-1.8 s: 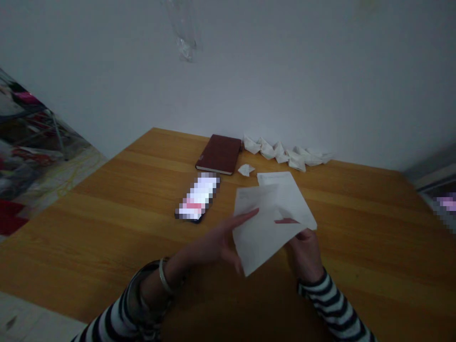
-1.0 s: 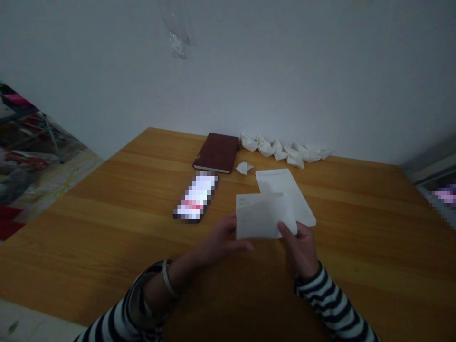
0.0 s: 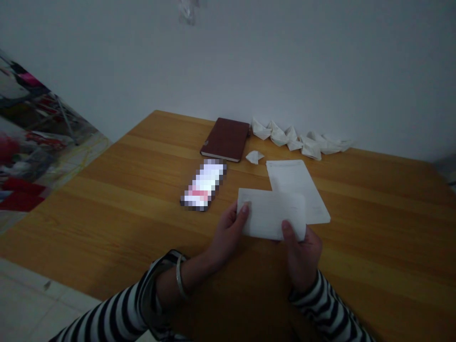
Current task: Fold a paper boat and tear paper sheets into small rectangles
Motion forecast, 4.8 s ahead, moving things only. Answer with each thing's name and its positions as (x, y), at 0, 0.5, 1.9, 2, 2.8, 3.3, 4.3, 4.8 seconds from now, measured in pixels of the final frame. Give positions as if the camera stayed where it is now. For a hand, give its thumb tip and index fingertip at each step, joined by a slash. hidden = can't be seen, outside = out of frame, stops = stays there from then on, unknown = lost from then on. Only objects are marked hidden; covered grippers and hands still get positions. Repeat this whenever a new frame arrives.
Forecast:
white lined paper sheet: (271, 215) (272, 216) (269, 219) (269, 219) (270, 227) (270, 233) (269, 226) (269, 213)
left hand: (249, 205)/(256, 206) (250, 206)/(256, 211) (250, 208)/(253, 209) (249, 208)/(253, 209) (253, 223)/(263, 202) (253, 227)/(264, 205) (255, 221)/(262, 198) (255, 214)/(255, 188)
right hand: (284, 222)/(282, 233) (285, 223)/(282, 235) (292, 219)/(290, 205) (292, 219)/(290, 206) (290, 219)/(292, 201) (291, 222)/(286, 204) (288, 219)/(291, 196) (296, 217)/(303, 202)

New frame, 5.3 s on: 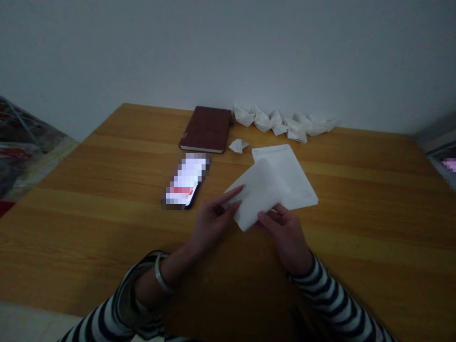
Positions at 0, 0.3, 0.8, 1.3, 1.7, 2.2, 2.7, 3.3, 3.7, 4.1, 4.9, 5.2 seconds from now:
white lined paper sheet: (256, 194) (258, 194) (259, 196) (260, 198) (267, 198) (245, 270) (248, 256) (245, 219) (248, 235) (253, 221) (254, 228) (253, 212)
left hand: (241, 204)/(242, 188) (243, 207)/(242, 190) (241, 206)/(242, 189) (243, 209)/(246, 192) (251, 215)/(248, 190) (253, 221)/(252, 226) (244, 211)/(236, 220) (232, 193)/(227, 198) (247, 215)/(250, 214) (233, 205)/(240, 204) (240, 215)/(249, 216) (222, 199)/(228, 200)
right hand: (260, 213)/(259, 202) (248, 224)/(245, 215) (290, 200)/(274, 195) (301, 190)/(296, 195) (283, 199)/(281, 217) (252, 238)/(267, 252) (246, 224)/(255, 243) (270, 206)/(265, 205) (260, 216)/(254, 215) (279, 208)/(271, 207) (264, 214)/(257, 213) (289, 202)/(287, 204)

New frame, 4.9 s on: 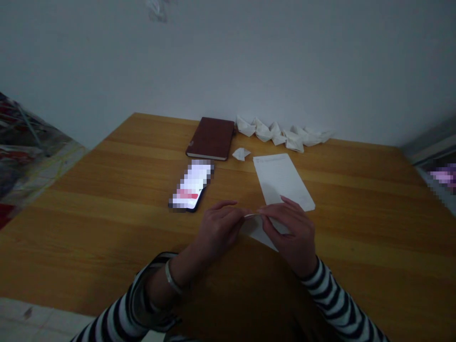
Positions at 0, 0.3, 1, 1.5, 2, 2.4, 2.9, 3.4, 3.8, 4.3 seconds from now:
white lined paper sheet: (256, 229) (255, 214) (249, 201) (248, 244) (248, 231) (218, 186) (251, 204) (230, 204) (247, 201) (241, 248)
left hand: (244, 218)/(251, 218) (227, 202)/(233, 203) (261, 238)/(274, 233) (247, 211)/(250, 207) (239, 204)/(238, 210) (201, 182)/(200, 183) (245, 212)/(249, 215) (202, 182)/(202, 187) (251, 227)/(260, 225) (245, 212)/(246, 203)
right hand: (265, 217)/(259, 215) (288, 207)/(286, 208) (271, 203)/(262, 207) (255, 220)/(250, 220) (261, 219)/(257, 220) (281, 204)/(278, 203) (261, 216)/(257, 216) (282, 205)/(281, 206) (265, 211)/(257, 213) (247, 228)/(250, 242)

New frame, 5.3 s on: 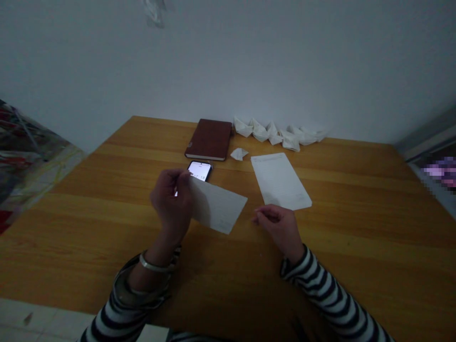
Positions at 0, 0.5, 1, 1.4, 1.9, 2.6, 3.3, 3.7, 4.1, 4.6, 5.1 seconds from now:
white lined paper sheet: (216, 205) (243, 238) (227, 214) (228, 205) (222, 219) (235, 202) (247, 220) (249, 218) (248, 220) (247, 215) (244, 223)
left hand: (188, 176)/(189, 177) (238, 203)/(238, 208) (196, 179)/(199, 182) (208, 182)/(210, 186) (206, 184)/(209, 187) (212, 182)/(207, 176) (263, 234)/(249, 232) (262, 237)/(244, 232) (261, 232)/(243, 231) (232, 200)/(227, 192) (236, 210)/(242, 196)
right hand: (257, 214)/(255, 215) (251, 220)/(247, 219) (259, 216)/(258, 217) (253, 209)/(253, 192) (242, 213)/(241, 213) (245, 208)/(245, 203) (254, 212)/(251, 192) (255, 220)/(246, 201) (258, 214)/(250, 194) (267, 211)/(271, 186) unknown

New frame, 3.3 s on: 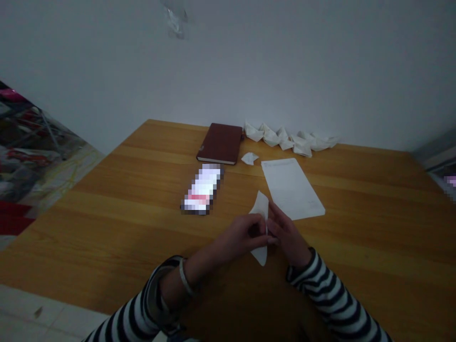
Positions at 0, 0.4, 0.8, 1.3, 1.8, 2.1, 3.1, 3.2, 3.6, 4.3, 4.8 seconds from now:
white lined paper sheet: (259, 226) (263, 224) (261, 226) (260, 221) (255, 229) (254, 230) (261, 213) (259, 212) (246, 209) (245, 208) (242, 208)
white paper half-sheet: hidden hidden hidden hidden hidden hidden hidden hidden (274, 216) (272, 214) (306, 230)
left hand: (276, 242)/(261, 238) (275, 244)/(256, 238) (275, 240)/(255, 237) (244, 205)/(239, 197) (246, 214)/(252, 201) (243, 213)/(251, 200) (250, 213)/(255, 195) (250, 212)/(253, 193) stops
right hand: (267, 218)/(262, 197) (269, 226)/(258, 206) (271, 220)/(262, 200) (280, 217)/(282, 192) unknown

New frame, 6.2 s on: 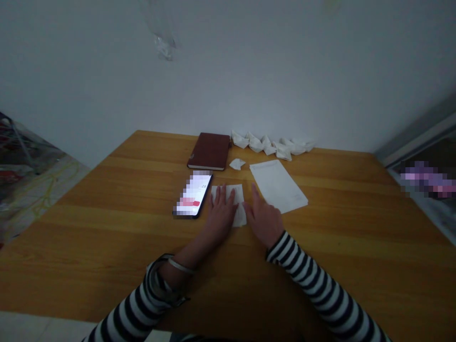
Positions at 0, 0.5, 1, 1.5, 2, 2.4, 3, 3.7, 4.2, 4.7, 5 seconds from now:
white lined paper sheet: (228, 206) (222, 202) stops
white lined paper sheet: (278, 185) (278, 185) (275, 184) (277, 185) (278, 186) (276, 186) (271, 177) (252, 214) (258, 199) (262, 198) (263, 204)
left hand: (234, 206)/(233, 191) (244, 211)/(247, 197) (268, 211)/(271, 200) (268, 210)/(270, 200) (270, 213)/(270, 199) (270, 214)/(271, 199) (270, 197)/(257, 173) (240, 206)/(233, 186) (240, 202)/(236, 181) (248, 203)/(249, 211) (246, 203)/(243, 193)
right hand: (247, 203)/(255, 186) (270, 209)/(273, 198) (287, 203)/(283, 196) (313, 196)/(311, 194) (300, 203)/(300, 190) (299, 199)/(303, 194) (300, 204)/(294, 200) (269, 224)/(264, 213) (274, 212)/(267, 213) (276, 212)/(271, 218) (274, 214)/(276, 228)

